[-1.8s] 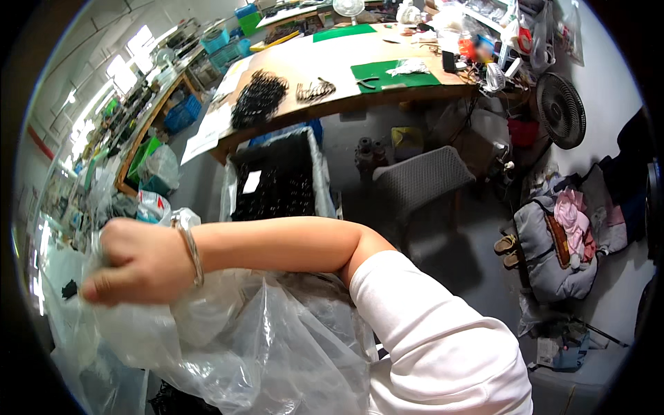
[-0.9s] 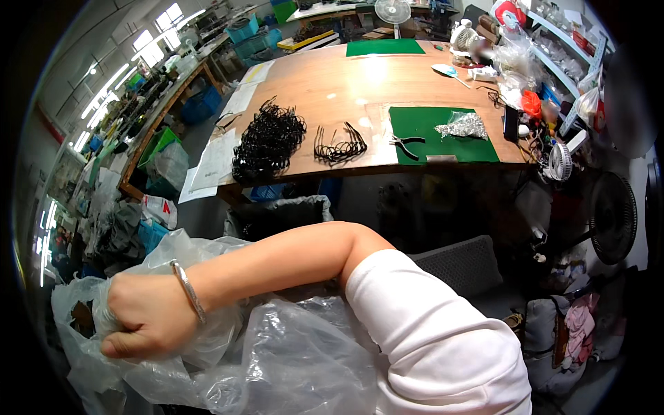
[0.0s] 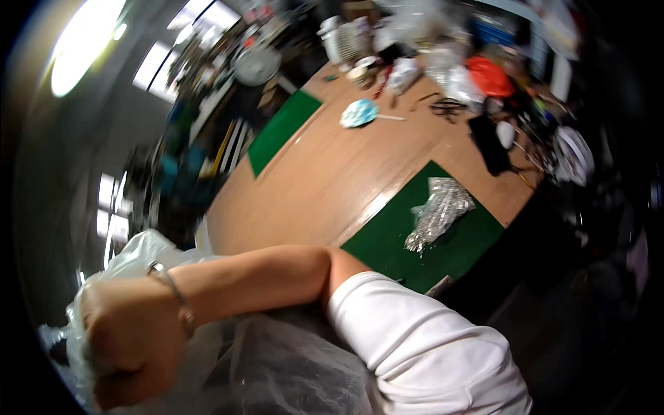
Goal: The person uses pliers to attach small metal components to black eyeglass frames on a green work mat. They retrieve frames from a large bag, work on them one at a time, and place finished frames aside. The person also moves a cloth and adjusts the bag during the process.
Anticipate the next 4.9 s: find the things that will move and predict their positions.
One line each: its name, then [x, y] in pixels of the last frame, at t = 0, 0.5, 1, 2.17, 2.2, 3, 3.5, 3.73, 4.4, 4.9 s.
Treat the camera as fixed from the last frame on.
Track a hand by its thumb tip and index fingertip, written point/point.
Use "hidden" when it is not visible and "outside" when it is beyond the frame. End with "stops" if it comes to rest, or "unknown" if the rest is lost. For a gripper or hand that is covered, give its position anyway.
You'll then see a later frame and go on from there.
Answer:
large clear plastic bag of black frames: [228, 348] [298, 193] [304, 202] [306, 203] [306, 203] [322, 198] [312, 199] [310, 190] [309, 195] [308, 197]
left hand: [137, 341]/[133, 333] [240, 247]/[243, 251] [232, 256]/[224, 256] [376, 278]/[370, 279] [376, 280]/[371, 281] [348, 261]/[360, 253] [349, 262]/[355, 247] [334, 240]/[338, 227] [339, 254]/[345, 247] [331, 238]/[353, 243]
right hand: [112, 386]/[141, 355] [338, 148]/[342, 161] [347, 142]/[352, 155] [334, 187]/[336, 169] [337, 190]/[340, 175] [410, 284]/[401, 273] [408, 186]/[398, 197] [401, 172]/[390, 176] [399, 181]/[396, 186] [362, 140]/[370, 136]

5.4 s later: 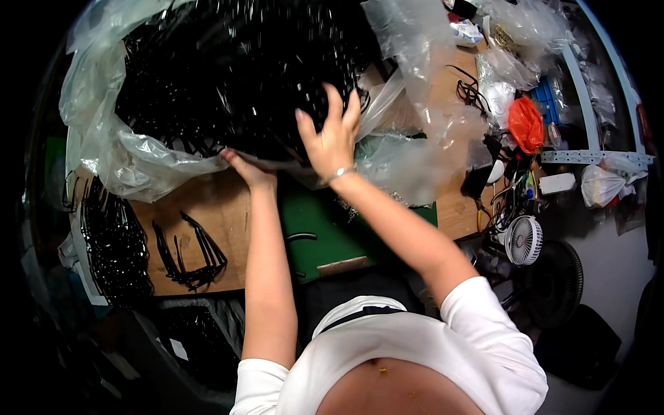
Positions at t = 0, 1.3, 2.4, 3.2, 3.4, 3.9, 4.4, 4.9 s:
large clear plastic bag of black frames: [254, 83] [262, 135] stops
black-handled pliers: [297, 249] [297, 249] [297, 249] [297, 249] [297, 249] [276, 237] [370, 223] [365, 237]
left hand: [217, 153]/[238, 122] [340, 320]/[332, 312] [353, 287]/[352, 285] [318, 288]/[314, 284] [303, 281]/[298, 276] [296, 277]/[286, 267] [297, 220]/[269, 209] [343, 218]/[318, 196]
right hand: [296, 115]/[331, 83] [404, 216]/[401, 211] [397, 216]/[403, 216] [391, 238]/[395, 237] [391, 235]/[395, 236] [283, 259]/[290, 233] [365, 235]/[364, 212] [370, 245]/[359, 235]

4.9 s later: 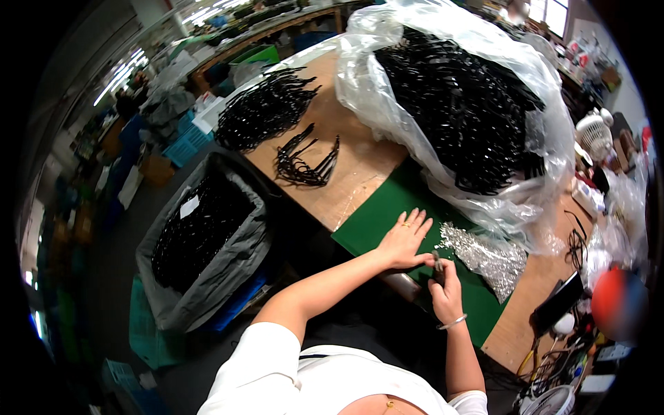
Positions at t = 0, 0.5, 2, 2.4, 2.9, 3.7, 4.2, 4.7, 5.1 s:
black-handled pliers: [438, 270] [454, 271] [437, 282] [426, 264] [444, 244] [447, 243] [444, 249] [434, 224] [441, 230]
black eyeglass frame: hidden hidden hidden [369, 193] [389, 212] [397, 211] [403, 209] [391, 199] [400, 204]
left hand: [428, 255]/[429, 217] [429, 260]/[429, 219] [420, 50]/[428, 68] [364, 224]/[357, 195] [385, 262]/[372, 206] [401, 262]/[387, 207] [409, 262]/[395, 207] [404, 253]/[382, 201] [407, 255]/[392, 200]
right hand: [435, 281]/[436, 262] [445, 265]/[442, 268] [431, 287]/[434, 272] [437, 279]/[442, 256] [445, 262]/[449, 260] [443, 259]/[448, 257] [444, 256]/[449, 254] [413, 239]/[413, 243] [414, 241]/[417, 243]

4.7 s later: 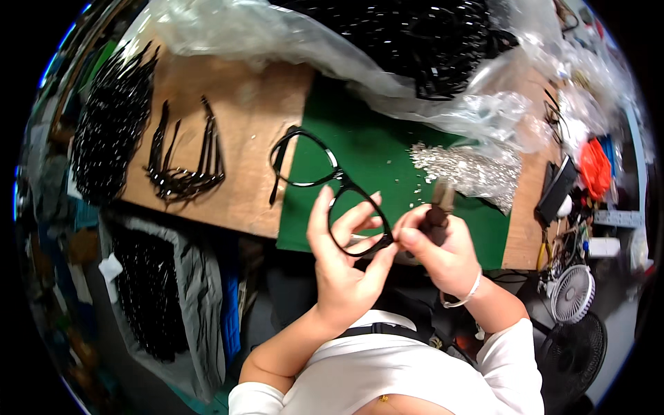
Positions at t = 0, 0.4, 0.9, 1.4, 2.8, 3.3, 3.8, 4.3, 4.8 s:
black-handled pliers: [438, 216] [445, 223] [447, 214] [427, 280] [428, 202] [427, 196] [444, 215] [443, 219] [425, 272]
black eyeglass frame: [336, 178] [355, 181] [390, 174] [376, 185] [368, 233] [379, 253] [403, 255] [394, 270] [379, 282]
left hand: [393, 248]/[325, 190] [397, 247]/[346, 193] [418, 255]/[366, 180] [401, 277]/[347, 190] [381, 279]/[349, 221] [386, 276]/[380, 241] [408, 280]/[401, 237] [404, 295]/[396, 245] [385, 310]/[388, 272]
right hand: [403, 233]/[401, 233] [405, 235]/[408, 230] [418, 242]/[421, 249] [419, 295]/[415, 288] [431, 212]/[434, 205] [427, 212]/[432, 206] [415, 234]/[413, 236] [414, 243]/[405, 234] [418, 286]/[423, 274]

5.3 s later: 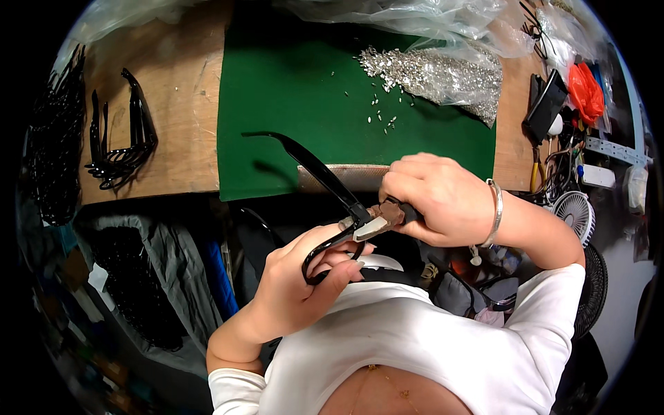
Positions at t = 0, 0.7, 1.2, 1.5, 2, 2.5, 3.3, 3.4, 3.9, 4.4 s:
black-handled pliers: [386, 216] [384, 161] [381, 161] [383, 156] [375, 158] [369, 152] [381, 183] [382, 182] [408, 156] [393, 116]
black eyeglass frame: [342, 230] [322, 222] [191, 117] [161, 149] [142, 165] hidden hidden hidden hidden hidden
black eyeglass frame: hidden hidden hidden hidden hidden hidden hidden hidden [257, 122] [307, 121]
small stack of black eyeglass frames: [120, 158] [120, 158] [120, 158] [120, 158] [120, 151] [107, 171] stops
left hand: [350, 264]/[347, 223] [342, 254]/[330, 192] [215, 144]/[205, 105] [169, 168]/[172, 141] [136, 164]/[118, 137] [108, 195]/[97, 168] unknown
right hand: [392, 221]/[397, 202] [378, 187]/[384, 164] [379, 177]/[385, 164] [378, 171]/[383, 158] [374, 173]/[377, 158] [370, 171]/[375, 155] [383, 190]/[384, 175] [382, 189]/[384, 174] [417, 169]/[416, 141] [399, 130]/[408, 123]

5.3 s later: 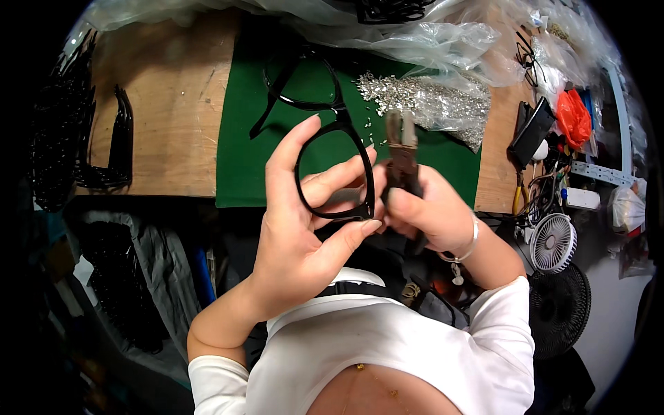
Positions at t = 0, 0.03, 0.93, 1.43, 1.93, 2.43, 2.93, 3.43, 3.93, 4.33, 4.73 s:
black-handled pliers: [403, 161] [409, 167] [381, 174] [385, 137] [374, 131] [404, 159] [393, 146] [379, 215] [376, 227] [386, 177] [374, 181]
black eyeglass frame: [337, 116] [330, 115] [357, 111] [324, 176] [341, 196] [358, 186] [351, 198] [336, 227] [343, 237] [306, 165] [195, 137]
left hand: [369, 219]/[297, 124] [367, 220]/[291, 124] [359, 210]/[314, 114] [338, 249]/[296, 165] [344, 228]/[332, 183] [364, 220]/[343, 176] [361, 232]/[346, 177] [341, 263]/[342, 220] [336, 259]/[342, 228] [298, 211]/[304, 169] [381, 29]/[407, 15]
right hand: [388, 194]/[379, 207] [393, 196]/[383, 207] [379, 190]/[376, 160] [389, 151]/[390, 140] [382, 149]/[385, 139] [366, 171]/[369, 171] [370, 166]/[364, 175] [374, 232]/[381, 217] [378, 220]/[389, 210] [382, 196]/[392, 181] [371, 196]/[377, 181]

